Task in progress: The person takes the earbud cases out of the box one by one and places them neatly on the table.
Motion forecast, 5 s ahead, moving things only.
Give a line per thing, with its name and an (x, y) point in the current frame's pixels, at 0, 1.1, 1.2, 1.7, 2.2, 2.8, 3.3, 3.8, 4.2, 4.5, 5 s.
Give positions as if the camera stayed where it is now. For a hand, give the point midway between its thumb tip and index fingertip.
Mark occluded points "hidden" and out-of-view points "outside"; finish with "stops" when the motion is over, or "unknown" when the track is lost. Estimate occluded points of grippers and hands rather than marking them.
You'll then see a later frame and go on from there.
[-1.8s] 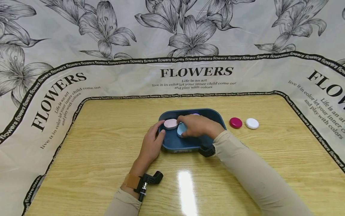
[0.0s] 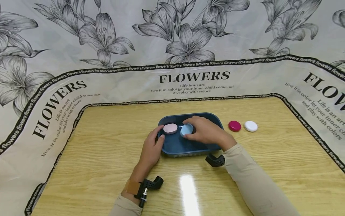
light blue earbud case: (187, 130) (195, 127) (196, 127) (199, 128) (204, 127) (213, 126) (221, 124) (231, 125) (238, 126) (240, 129) (242, 133)
right hand: (189, 129) (196, 127) (197, 127) (201, 127) (207, 126) (216, 124) (225, 124) (235, 124) (242, 125) (243, 126) (243, 132)

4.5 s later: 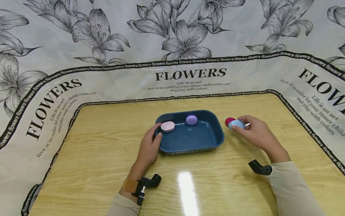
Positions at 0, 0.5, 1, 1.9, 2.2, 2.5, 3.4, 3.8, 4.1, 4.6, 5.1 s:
light blue earbud case: (236, 125) (239, 131) (240, 133) (238, 135) stops
right hand: (240, 123) (240, 129) (239, 130) (240, 128) (242, 126) (242, 124) (229, 118) (217, 114) (209, 114) (193, 117) (184, 118)

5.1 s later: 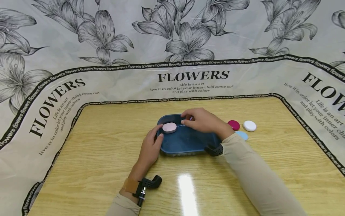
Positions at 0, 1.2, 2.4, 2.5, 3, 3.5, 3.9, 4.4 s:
pale pink earbud case: (169, 127) (169, 129) (174, 130) (175, 130) (180, 127) (189, 126) (199, 123) (213, 125)
right hand: (186, 119) (174, 129) (178, 130) (179, 129) (184, 127) (193, 126) (203, 124) (217, 125)

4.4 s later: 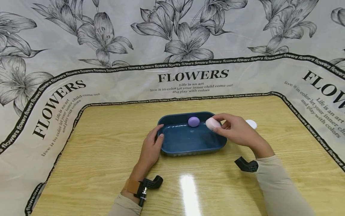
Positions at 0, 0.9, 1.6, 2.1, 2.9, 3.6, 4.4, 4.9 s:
pale pink earbud case: (213, 124) (237, 123) (252, 124) (259, 130) (259, 135) (255, 136) stops
right hand: (216, 124) (243, 123) (257, 124) (261, 130) (260, 134) (264, 126) (238, 117) (227, 115)

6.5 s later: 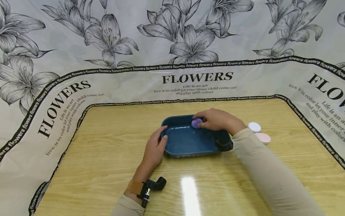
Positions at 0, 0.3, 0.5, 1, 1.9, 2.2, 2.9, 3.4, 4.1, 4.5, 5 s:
purple earbud case: (197, 123) (196, 124) (197, 124) (199, 127) (200, 126) (205, 123) (220, 120) (236, 127) (244, 139) (249, 140) (251, 149)
right hand: (200, 121) (198, 124) (199, 124) (200, 129) (202, 128) (206, 124) (222, 120) (237, 127) (246, 138) (251, 139) (250, 149)

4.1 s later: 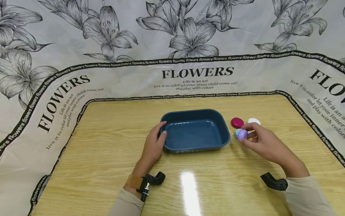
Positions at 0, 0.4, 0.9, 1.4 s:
purple earbud case: (243, 135) (248, 136) (250, 145) hidden
right hand: (245, 134) (250, 135) (249, 145) unknown

